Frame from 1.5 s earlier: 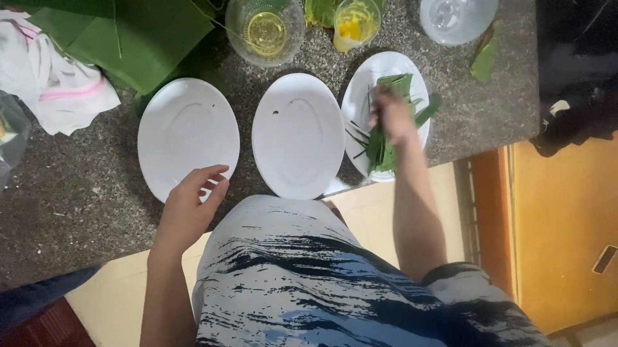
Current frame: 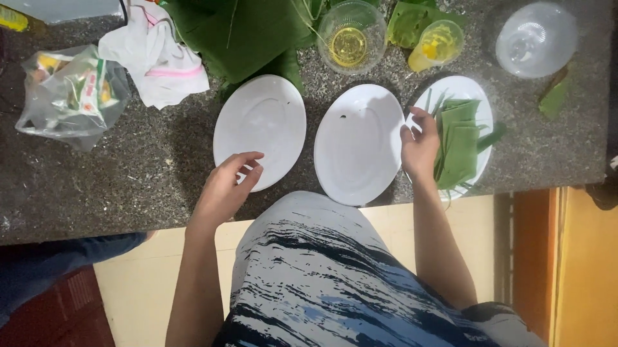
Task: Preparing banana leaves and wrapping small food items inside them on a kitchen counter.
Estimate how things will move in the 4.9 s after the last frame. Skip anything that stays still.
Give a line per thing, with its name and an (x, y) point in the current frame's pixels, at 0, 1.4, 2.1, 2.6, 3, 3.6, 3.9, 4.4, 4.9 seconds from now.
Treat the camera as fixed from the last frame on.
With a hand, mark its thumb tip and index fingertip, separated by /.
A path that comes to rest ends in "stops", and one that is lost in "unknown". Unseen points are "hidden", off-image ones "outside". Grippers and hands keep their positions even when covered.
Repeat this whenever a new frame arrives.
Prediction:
large folded banana leaf: (205, 17) outside outside outside outside outside outside outside outside
left hand: (262, 168)/(261, 155) (205, 16)/(209, 17) (211, 11)/(213, 17) (213, 23)/(217, 26) (213, 25)/(218, 29) (214, 13)/(217, 19) (208, 16)/(214, 20) (151, 30)/(160, 31) (136, 49)/(147, 57)
right hand: (406, 129)/(412, 110) (280, 55)/(278, 44) (240, 5)/(241, 14) outside/(233, 6) (232, 0)/(237, 13) (236, 3)/(239, 15) (239, 1)/(245, 13) (242, 5)/(248, 17) (243, 7)/outside

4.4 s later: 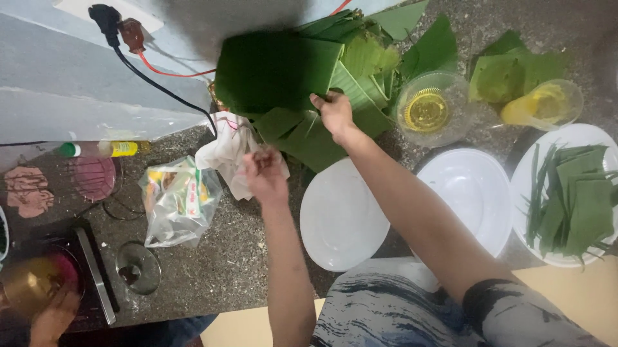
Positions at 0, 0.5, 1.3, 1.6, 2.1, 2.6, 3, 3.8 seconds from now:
large folded banana leaf: (277, 73) (276, 86) stops
left hand: (242, 157)/(250, 155) (253, 217)/(263, 221) outside outside outside outside outside outside
right hand: (310, 96)/(315, 103) (328, 126)/(339, 107) outside outside outside outside outside outside

